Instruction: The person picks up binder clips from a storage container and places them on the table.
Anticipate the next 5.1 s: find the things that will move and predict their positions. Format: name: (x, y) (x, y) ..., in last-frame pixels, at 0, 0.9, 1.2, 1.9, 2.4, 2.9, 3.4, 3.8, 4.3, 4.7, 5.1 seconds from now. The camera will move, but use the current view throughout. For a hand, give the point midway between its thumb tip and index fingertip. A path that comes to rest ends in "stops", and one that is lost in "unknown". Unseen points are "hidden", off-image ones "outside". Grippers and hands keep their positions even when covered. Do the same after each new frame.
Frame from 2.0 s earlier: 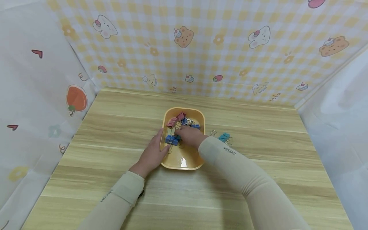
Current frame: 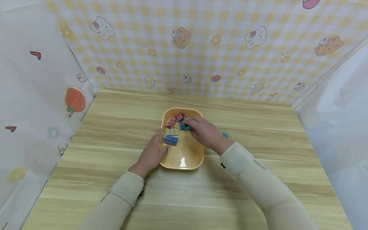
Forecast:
teal binder clip: (189, 128) (206, 125) (215, 125) (226, 128) (231, 131) (236, 134) (235, 136) (235, 137) stops
right hand: (184, 128) (203, 125) (211, 124) (223, 127) (228, 129) (233, 134) (233, 137) stops

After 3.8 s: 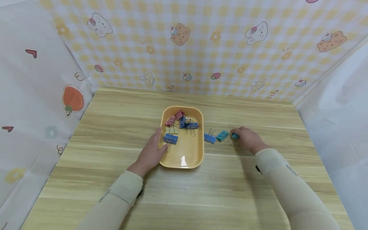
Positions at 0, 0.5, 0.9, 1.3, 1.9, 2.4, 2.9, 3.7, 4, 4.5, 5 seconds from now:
right hand: (232, 137) (231, 137) (231, 137) (231, 137) (232, 135) (233, 133) (227, 128) (211, 121) (205, 121) (195, 121) (187, 123)

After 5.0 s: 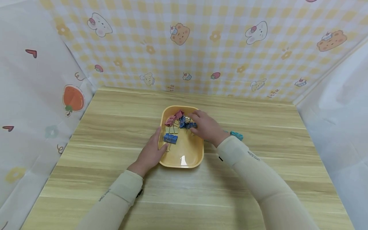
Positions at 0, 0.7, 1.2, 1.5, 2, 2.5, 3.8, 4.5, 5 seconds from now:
blue binder clip: (187, 120) (187, 121) (187, 122) (187, 122) (187, 122) (187, 123) (188, 125) (190, 127) (194, 124)

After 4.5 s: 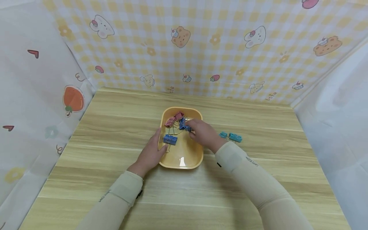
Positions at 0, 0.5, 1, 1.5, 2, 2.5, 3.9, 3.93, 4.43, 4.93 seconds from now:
blue binder clip: (190, 128) (194, 125) (206, 119) (221, 116) (232, 116) (244, 120) (252, 130) (252, 130) (251, 134) (250, 136)
right hand: (185, 129) (190, 126) (204, 120) (220, 117) (232, 117) (243, 120) (249, 131) (249, 131) (249, 135) (247, 137)

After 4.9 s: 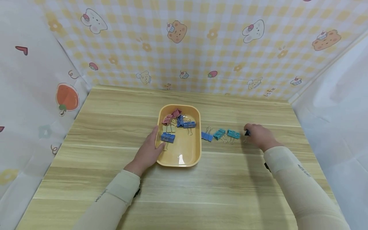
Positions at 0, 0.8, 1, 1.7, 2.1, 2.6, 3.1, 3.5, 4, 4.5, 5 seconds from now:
right hand: (246, 134) (243, 135) (243, 135) (242, 137) (242, 137) (243, 136) (242, 136) (243, 131) (231, 123) (210, 122) (190, 127)

